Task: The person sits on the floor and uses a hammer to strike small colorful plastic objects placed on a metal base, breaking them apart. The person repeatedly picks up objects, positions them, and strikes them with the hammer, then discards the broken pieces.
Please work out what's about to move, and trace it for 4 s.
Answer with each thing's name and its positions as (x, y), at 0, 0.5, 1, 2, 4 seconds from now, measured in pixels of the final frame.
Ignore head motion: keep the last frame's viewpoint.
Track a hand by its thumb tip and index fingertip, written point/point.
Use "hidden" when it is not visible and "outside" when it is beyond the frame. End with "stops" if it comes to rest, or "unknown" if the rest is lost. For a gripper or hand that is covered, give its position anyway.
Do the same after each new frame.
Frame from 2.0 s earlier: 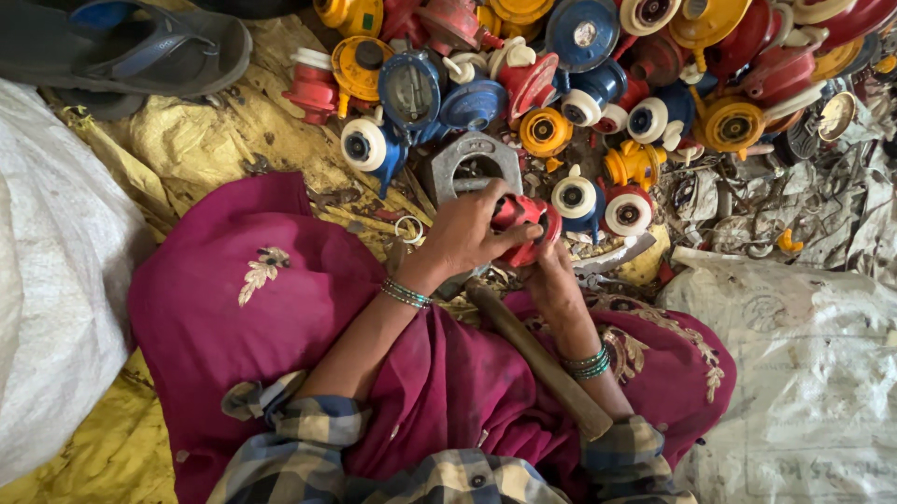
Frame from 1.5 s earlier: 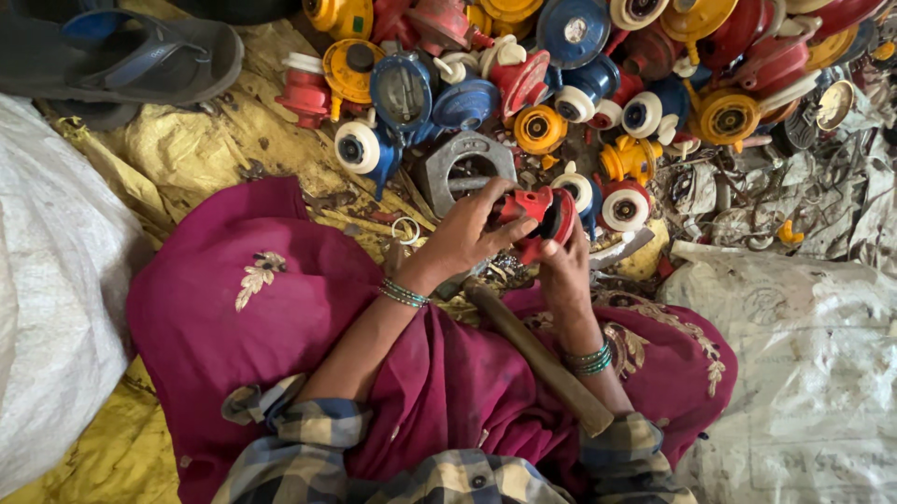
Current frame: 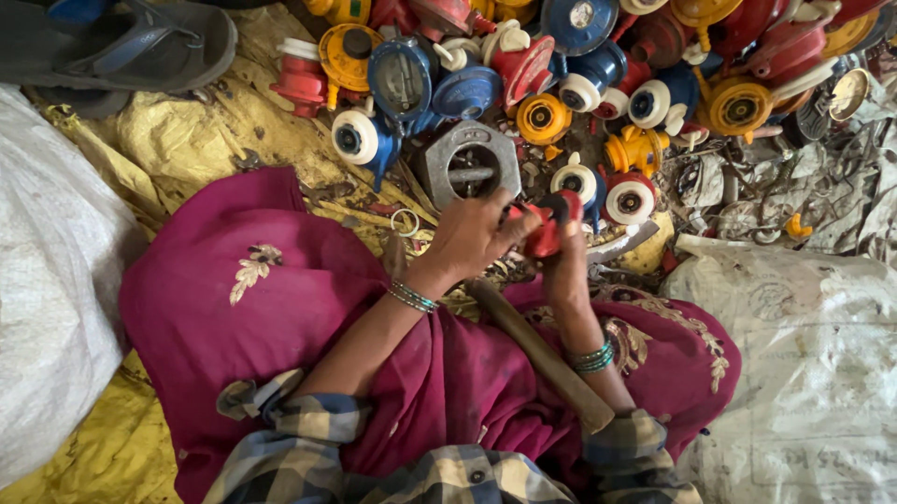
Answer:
red regulator body: (530, 227) (496, 192) (469, 127) outside (79, 203)
red regulator cover with black diaphragm: (559, 218) (576, 211) (562, 212) (593, 242) (617, 253)
left hand: (532, 224)/(506, 211) (466, 171)/(484, 176) (414, 143)/(436, 134) outside unknown
right hand: (576, 222)/(543, 208) (628, 201)/(563, 190) (606, 201)/(560, 194) (634, 221)/(561, 224) (577, 240)/(549, 225)

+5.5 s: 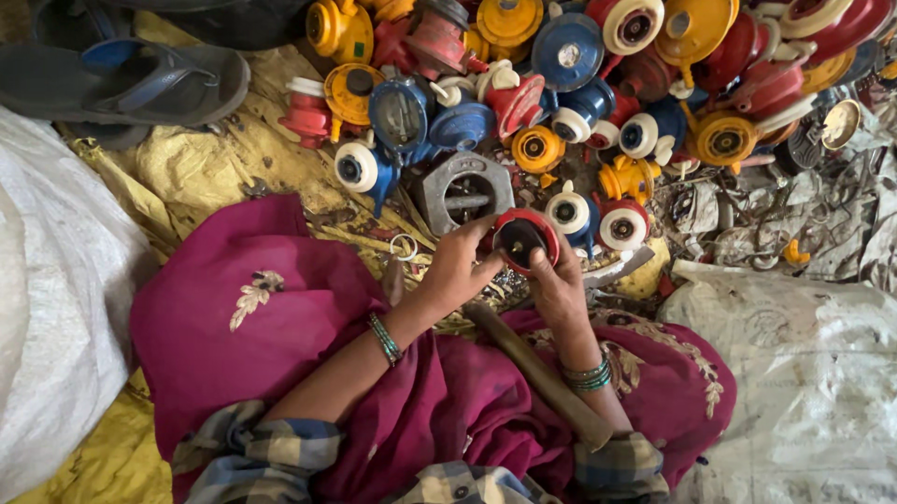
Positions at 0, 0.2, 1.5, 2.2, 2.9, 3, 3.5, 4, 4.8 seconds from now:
red regulator cover with black diaphragm: (523, 241) (521, 244) (525, 233) (511, 244) (494, 234) (492, 235) (493, 246) (468, 221) (476, 219)
hammer with wooden handle: (530, 364) (530, 364) (530, 364) (530, 364) (530, 364) (530, 364) (530, 364) (524, 360) (561, 325)
left hand: (504, 253)/(505, 215) (502, 254)/(506, 215) (511, 246)/(505, 209) (496, 230)/(493, 197) (489, 252)/(498, 260) (491, 253)/(492, 257) (478, 247)/(488, 215) (461, 229)/(451, 209) (448, 234)/(457, 204)
right hand: (536, 252)/(533, 214) (541, 249)/(527, 224) (533, 253)/(547, 244) (531, 255)/(532, 243) (515, 264)/(521, 224) (520, 259)/(522, 228) (529, 244)/(516, 237) (480, 329)/(497, 329) (538, 314)/(576, 270)

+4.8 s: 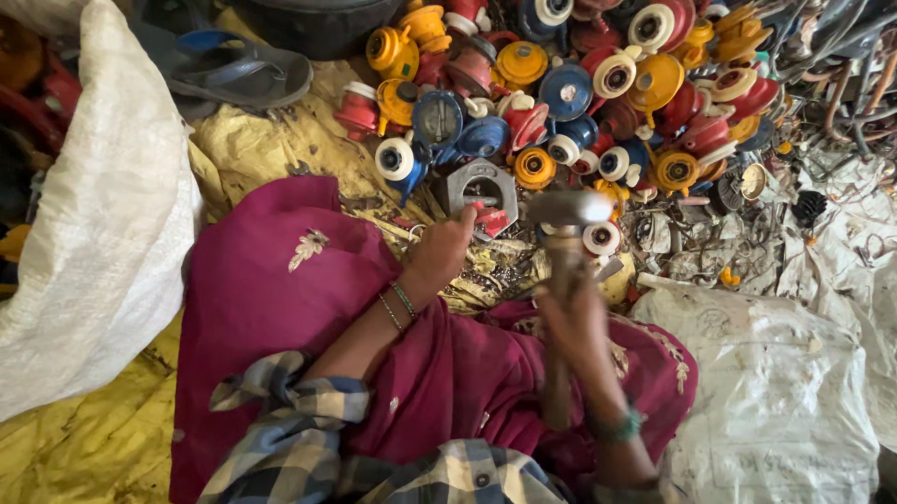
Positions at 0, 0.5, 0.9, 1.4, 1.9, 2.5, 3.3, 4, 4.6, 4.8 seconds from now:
red regulator cover with black diaphragm: (486, 217) (486, 218) (486, 212) (488, 215) (485, 215) (491, 208) (479, 222) (487, 215) (467, 217) (468, 222)
hammer with wooden handle: (563, 294) (553, 293) (588, 277) (608, 286) (593, 281) (561, 295) (527, 345) (526, 341) (552, 315) (533, 300)
left hand: (461, 229)/(472, 204) (461, 223)/(470, 205) (462, 219)/(470, 200) (461, 224)/(469, 203) (462, 221)/(462, 212) (475, 225)/(462, 217) (477, 220)/(466, 202) (480, 229)/(485, 200) (449, 233)/(442, 211) (448, 235)/(442, 232)
right hand: (542, 291)/(573, 258) (530, 292)/(560, 262) (553, 288)/(594, 259) (565, 289)/(609, 263) (560, 288)/(600, 261) (541, 294)/(573, 261) (510, 321)/(514, 301) (509, 318)/(510, 305) (528, 312)/(569, 279) (513, 304)/(546, 270)

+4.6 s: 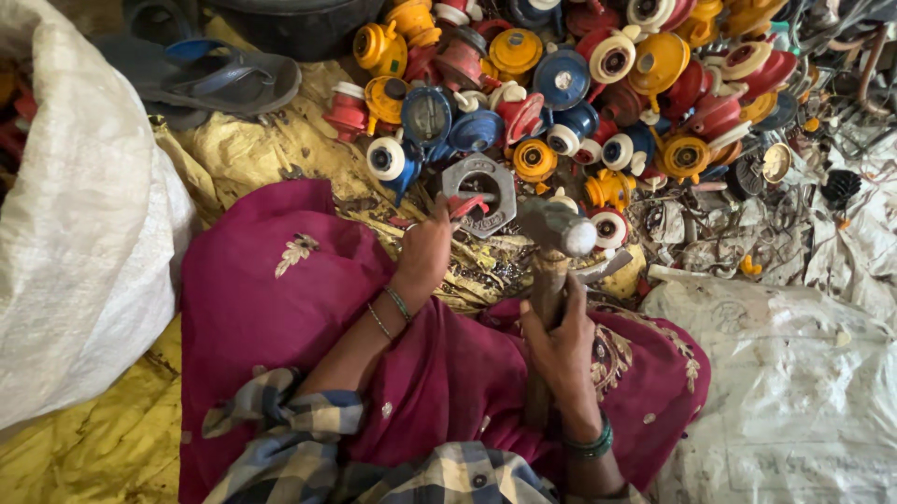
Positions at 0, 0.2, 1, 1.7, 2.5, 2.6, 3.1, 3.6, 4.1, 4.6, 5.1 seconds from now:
hammer with wooden handle: (547, 305) (529, 290) (520, 319) (538, 286) (641, 276) (606, 270) (658, 279) (541, 295) (533, 322) (540, 302) (514, 287)
left hand: (448, 223)/(441, 200) (447, 225)/(441, 221) (443, 223)/(439, 216) (446, 223)/(444, 213) (449, 223)/(446, 216) (449, 226)/(446, 215) (447, 226)/(443, 216) (462, 219)/(446, 212) (459, 200)/(448, 200) (447, 202)/(442, 218) (449, 204)/(442, 216)
right hand: (526, 302)/(568, 268) (511, 294)/(546, 258) (495, 296)/(518, 257) (520, 278)/(544, 249) (582, 280)/(620, 264) (554, 274)/(579, 267) (594, 276)/(631, 264) (525, 291)/(545, 269) (518, 298)/(525, 280) (525, 294)/(552, 263) (499, 274)/(521, 244)

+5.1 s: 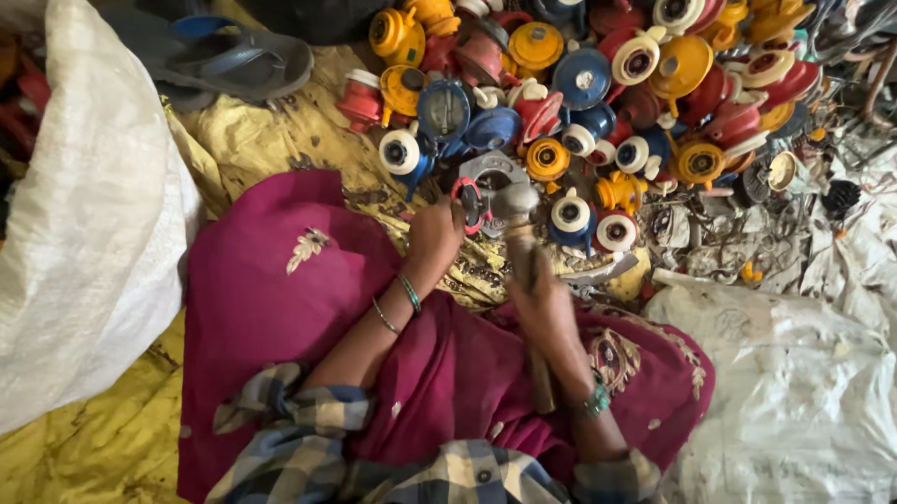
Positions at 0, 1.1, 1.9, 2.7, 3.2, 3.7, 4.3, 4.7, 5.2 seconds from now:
red regulator cover with black diaphragm: (468, 206) (464, 202) (461, 206) (461, 206) (509, 216) (531, 202) (527, 206) (516, 205) (514, 202)
hammer with wooden handle: (527, 291) (518, 291) (546, 286) (548, 352) (554, 346) stops
left hand: (461, 203)/(453, 214) (460, 203)/(451, 218) (450, 202)/(441, 215) (445, 193)/(443, 194) (488, 203)/(489, 189) (523, 206)/(519, 192) (525, 202)/(521, 198) (503, 187)/(495, 187) (508, 192)/(506, 186)
right hand: (511, 277)/(534, 247) (506, 262)/(515, 236) (531, 274)/(554, 252) (532, 309)/(531, 312) (551, 235)/(538, 224) (549, 222)/(545, 204) (548, 219)/(539, 208) (540, 223)/(533, 213) (541, 222)/(534, 210)

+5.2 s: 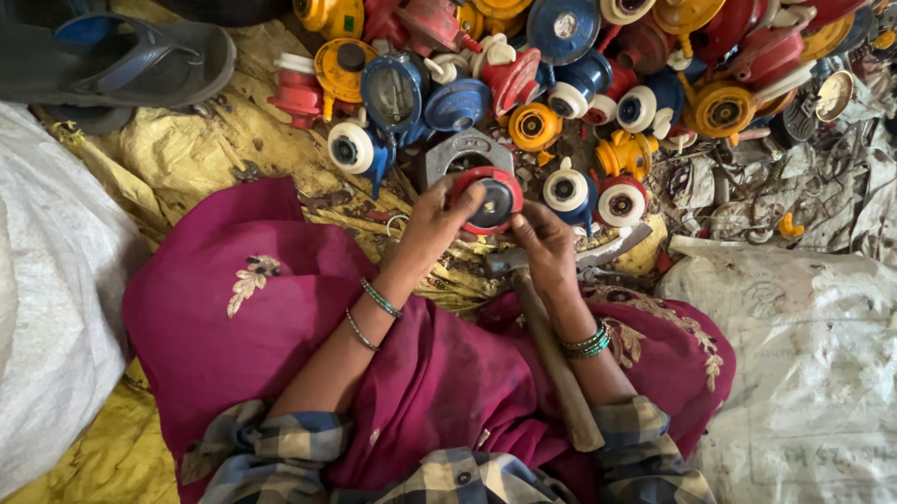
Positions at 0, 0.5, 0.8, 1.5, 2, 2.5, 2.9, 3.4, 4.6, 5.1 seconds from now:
red regulator cover with black diaphragm: (485, 200) (398, 161) (397, 156) (406, 158) (409, 155) (453, 209) (469, 212) (459, 203) (490, 223) (468, 217)
small red rim fragment: hidden hidden hidden hidden (476, 185) (379, 256) outside hidden hidden hidden
left hand: (474, 192)/(474, 182) (391, 151)/(390, 146) (393, 150)/(388, 144) (405, 153)/(397, 150) (410, 151)/(405, 146) (456, 192)/(458, 190) (469, 205)/(460, 193) (440, 195)/(461, 203) (493, 252)/(492, 197) (473, 231)/(471, 195)
right hand: (518, 219)/(511, 203) (488, 202)/(489, 195) (468, 190)/(476, 195) (461, 196)/(484, 193) (488, 186)/(490, 184) (366, 231)/(352, 232) (193, 399)/(192, 286) (521, 278)/(522, 220) (540, 231)/(515, 230) (525, 301)/(537, 310)

